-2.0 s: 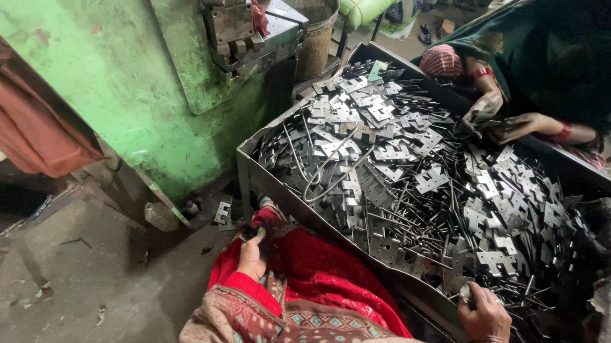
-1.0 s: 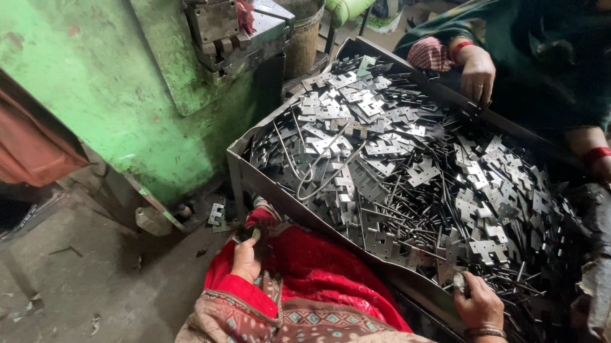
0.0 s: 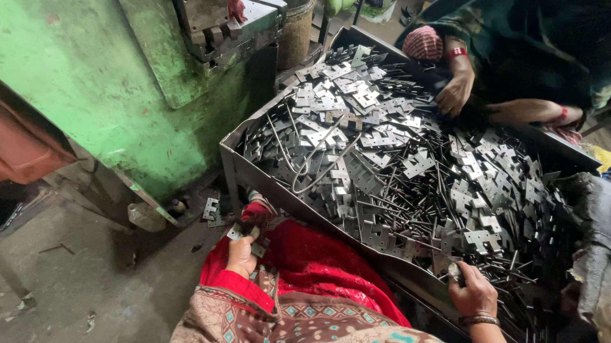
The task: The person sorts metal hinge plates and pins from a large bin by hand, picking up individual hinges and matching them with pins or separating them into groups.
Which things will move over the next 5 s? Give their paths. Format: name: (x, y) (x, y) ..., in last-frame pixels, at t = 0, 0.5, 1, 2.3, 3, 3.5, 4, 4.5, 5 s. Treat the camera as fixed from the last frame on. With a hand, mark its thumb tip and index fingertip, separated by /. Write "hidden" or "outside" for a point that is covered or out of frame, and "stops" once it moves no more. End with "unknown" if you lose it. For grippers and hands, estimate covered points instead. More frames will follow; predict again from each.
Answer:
notched steel hinge plate: (247, 240) (248, 240) (247, 241) (246, 242) (271, 229) (367, 258) (536, 257) outside hidden
notched steel hinge plate: hidden hidden hidden (443, 252) (438, 257) (371, 262) (533, 264) outside hidden
notched steel hinge plate: hidden hidden hidden hidden hidden hidden (337, 207) (321, 197) (322, 176)
left hand: (256, 233)/(254, 224) (255, 232)/(254, 225) (253, 231)/(253, 226) (253, 231)/(250, 228) (273, 221)/(277, 207) (364, 236)/(376, 228) (339, 205)/(328, 188) (323, 193)/(322, 188) (295, 165)/(307, 165)
right hand: (453, 272)/(459, 262) (451, 272)/(458, 263) (453, 270)/(459, 262) (451, 268)/(457, 255) (454, 262)/(456, 255) (378, 284)/(378, 252) (545, 275)/(550, 251) outside (468, 251)/(460, 231)

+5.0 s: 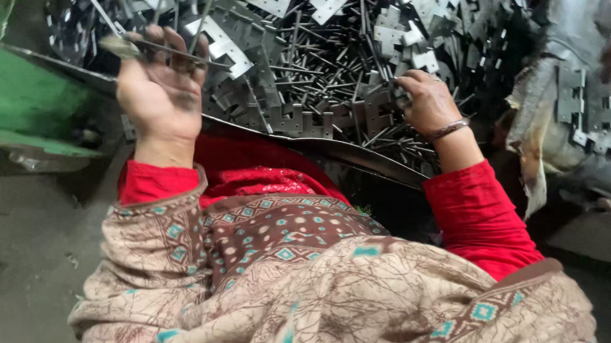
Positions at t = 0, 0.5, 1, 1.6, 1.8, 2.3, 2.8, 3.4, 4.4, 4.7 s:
notched steel hinge plate: (177, 52) (300, 103) (311, 104) (289, 128) (323, 143) (560, 63) hidden hidden hidden hidden
notched steel hinge plate: hidden (410, 84) (401, 100) (357, 108) (329, 149) (558, 75) hidden hidden hidden hidden
notched steel hinge plate: hidden hidden hidden hidden hidden hidden (266, 99) (282, 111) (269, 74) (338, 120)
notched steel hinge plate: hidden hidden hidden hidden hidden hidden hidden (378, 113) (427, 90) (348, 123)
left hand: (116, 44)/(140, 39) (302, 104)/(297, 100) (308, 100)/(308, 101) (277, 100)/(297, 92) (317, 116)/(333, 111) (274, 112)/(257, 106) (274, 106)/(259, 105) (274, 118)/(275, 95) (281, 54)/(284, 40) (326, 93)/(346, 90)
right hand: (404, 102)/(395, 80) (412, 80)/(417, 71) (431, 93)/(431, 79) (362, 127)/(369, 72) (333, 169)/(323, 127) (567, 87)/(602, 51) (528, 91)/(545, 71) (382, 126)/(374, 97) (435, 111)/(435, 86) (362, 143)/(361, 108)

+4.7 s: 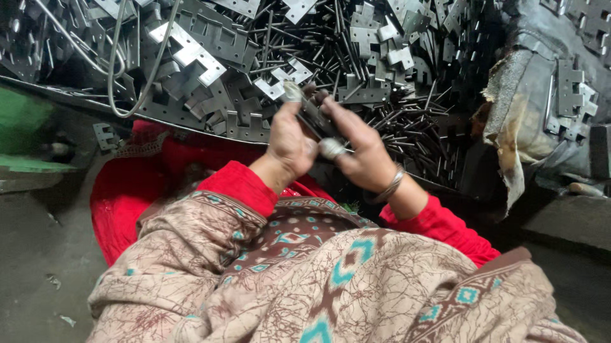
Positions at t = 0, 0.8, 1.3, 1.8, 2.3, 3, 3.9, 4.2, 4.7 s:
notched steel hinge plate: (310, 116) (484, 70) (527, 65) hidden hidden hidden hidden hidden hidden
notched steel hinge plate: (321, 118) (482, 84) (529, 68) hidden hidden hidden hidden hidden hidden
notched steel hinge plate: hidden hidden (234, 66) (259, 79) (308, 130) (306, 127) (317, 120) (422, 83) (534, 87)
notched steel hinge plate: hidden hidden hidden hidden hidden (366, 103) (331, 128) (425, 93) (539, 92)
left hand: (297, 90)/(317, 85) (286, 131)/(305, 124) (254, 77)/(257, 63) (283, 98)/(279, 67) (305, 124)/(306, 126) (301, 120)/(299, 124) (335, 120)/(336, 107) (272, 137)/(286, 114) (272, 134)/(274, 131)
right hand: (336, 137)/(332, 102) (487, 93)/(508, 71) (518, 83)/(536, 55) (347, 118)/(337, 100) (346, 125)/(338, 111) (382, 130)/(379, 101) (340, 141)/(331, 107) (442, 107)/(438, 79) (532, 104)/(547, 73)

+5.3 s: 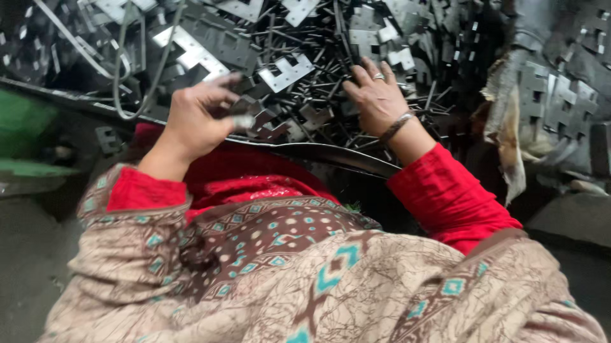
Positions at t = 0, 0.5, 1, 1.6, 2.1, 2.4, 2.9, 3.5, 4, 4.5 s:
notched steel hinge plate: (239, 107) (264, 84) (264, 79) (291, 125) (357, 97) (491, 60) hidden hidden hidden hidden
notched steel hinge plate: (355, 95) (388, 82) (393, 96) (305, 134) (358, 110) (484, 73) hidden hidden hidden hidden
notched steel hinge plate: hidden hidden hidden hidden hidden hidden hidden (234, 55) (304, 95) (235, 87)
notched steel hinge plate: hidden hidden hidden hidden hidden hidden hidden hidden (379, 96) (363, 87)
left hand: (244, 124)/(244, 106) (282, 91)/(271, 79) (279, 89)/(277, 78) (300, 118)/(304, 111) (245, 117)/(239, 82) (248, 122)/(248, 91) (257, 107)/(275, 80) (247, 56)/(254, 50) (298, 94)/(302, 91) (240, 69)/(246, 56)
right hand: (362, 103)/(340, 80) (398, 81)/(399, 48) (408, 84)/(402, 72) (321, 163)/(297, 134) (376, 117)/(370, 89) (498, 81)/(510, 53) (514, 67)/(526, 46) (374, 112)/(364, 83) (401, 84)/(398, 60) (383, 119)/(380, 89)

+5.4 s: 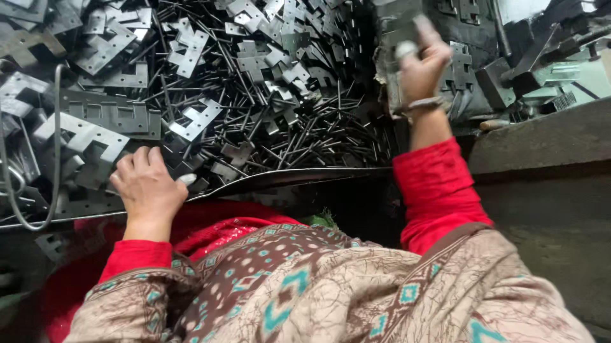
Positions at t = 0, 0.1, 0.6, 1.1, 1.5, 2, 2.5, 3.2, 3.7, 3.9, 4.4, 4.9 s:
notched steel hinge plate: (401, 34) (447, 25) hidden hidden hidden hidden hidden hidden hidden hidden hidden hidden
notched steel hinge plate: (405, 42) (449, 31) hidden hidden hidden hidden hidden hidden hidden hidden hidden hidden
notched steel hinge plate: hidden hidden (154, 148) (140, 152) (199, 166) (89, 146) (198, 185) (342, 55) (423, 14) hidden hidden hidden
notched steel hinge plate: hidden hidden hidden (270, 64) (284, 64) (280, 81) (209, 187) (346, 64) (426, 17) hidden hidden hidden
notched steel hinge plate: hidden hidden hidden hidden hidden hidden hidden hidden (120, 164) (77, 178) (168, 139) (174, 126)
notched steel hinge plate: hidden hidden hidden hidden hidden hidden hidden hidden hidden hidden (215, 151) (248, 138)
left hand: (177, 176)/(155, 148) (178, 174)/(153, 151) (178, 160)/(161, 147) (153, 146)/(145, 140) (188, 159)/(187, 163) (112, 136)/(117, 133) (178, 169)/(188, 156) (146, 167)/(133, 152) (129, 167)/(120, 149) (41, 165)/(37, 142) (172, 141)/(173, 138) (193, 128)/(177, 131)
right hand: (406, 47)/(412, 21) (444, 33)/(453, 4) (310, 74)/(307, 56) (288, 75)/(275, 56) (288, 67)/(283, 58) (280, 69)/(275, 68) (219, 199)/(189, 172) (352, 80)/(356, 48) (431, 30)/(428, 8) (364, 43)/(356, 24) (225, 159)/(212, 145) (273, 142)/(265, 129)

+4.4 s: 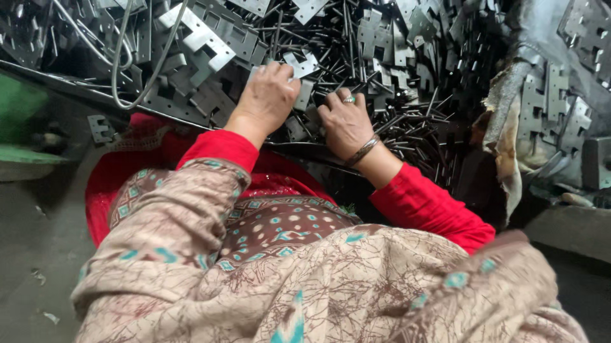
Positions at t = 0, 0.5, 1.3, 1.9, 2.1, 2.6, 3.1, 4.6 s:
notched steel hinge plate: (286, 88) (298, 79) (344, 98) (534, 76) (606, 66) hidden hidden hidden
notched steel hinge plate: (319, 116) (365, 118) (351, 106) (531, 88) (605, 74) hidden hidden hidden
shiny steel hinge plate: (197, 36) (197, 36) (197, 36) (183, 16) (159, 26) (182, 35) (315, 98) (299, 103)
notched steel hinge plate: hidden hidden hidden hidden hidden (432, 54) (409, 33) (365, 98)
left hand: (289, 91)/(290, 89) (313, 88)/(298, 84) (339, 120)/(332, 97) (206, 52)/(216, 48) (179, 36)/(176, 20) (204, 52)/(180, 6) (312, 96)/(315, 93) (302, 101)/(299, 102)
right hand: (322, 128)/(320, 110) (385, 132)/(386, 117) (361, 123)/(358, 92) (535, 102)/(546, 80) (581, 95)/outside (430, 70)/(432, 38) (438, 43)/(439, 29) (382, 124)/(377, 97)

